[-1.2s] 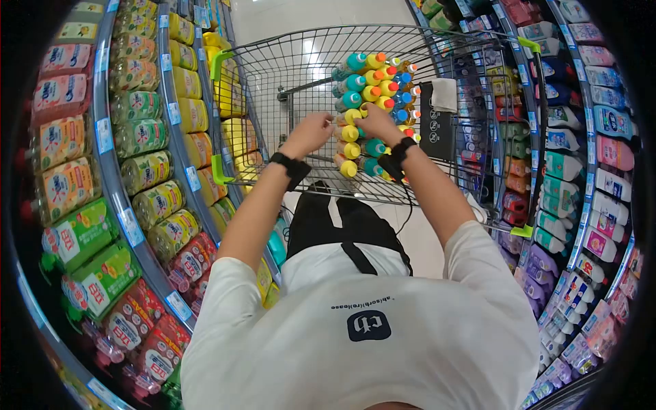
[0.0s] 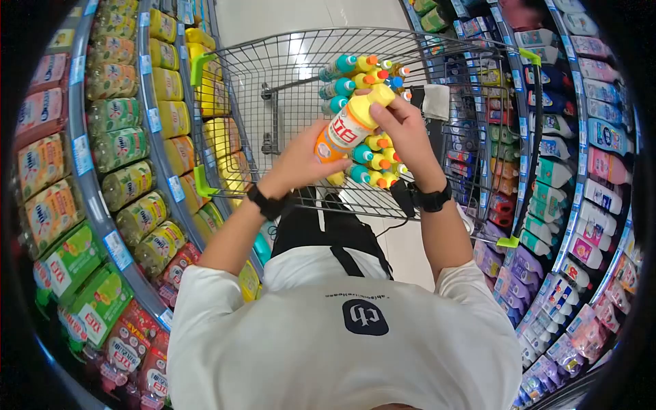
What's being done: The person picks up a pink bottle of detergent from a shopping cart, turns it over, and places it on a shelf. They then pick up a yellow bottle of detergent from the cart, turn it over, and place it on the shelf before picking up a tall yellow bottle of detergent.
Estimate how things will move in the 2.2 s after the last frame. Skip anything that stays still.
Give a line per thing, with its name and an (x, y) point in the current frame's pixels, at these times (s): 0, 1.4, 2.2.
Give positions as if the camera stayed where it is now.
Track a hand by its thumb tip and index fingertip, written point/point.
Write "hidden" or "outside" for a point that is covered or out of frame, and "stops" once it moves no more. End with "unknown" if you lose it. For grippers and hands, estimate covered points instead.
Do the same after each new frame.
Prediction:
orange detergent bottle with yellow cap: (348, 126) (433, 293) (414, 207)
left hand: (349, 165)/(342, 131) (333, 361)/(388, 188) (392, 288)/(372, 235)
right hand: (371, 104)/(359, 96) (614, 199)/(443, 129) (401, 365)/(412, 3)

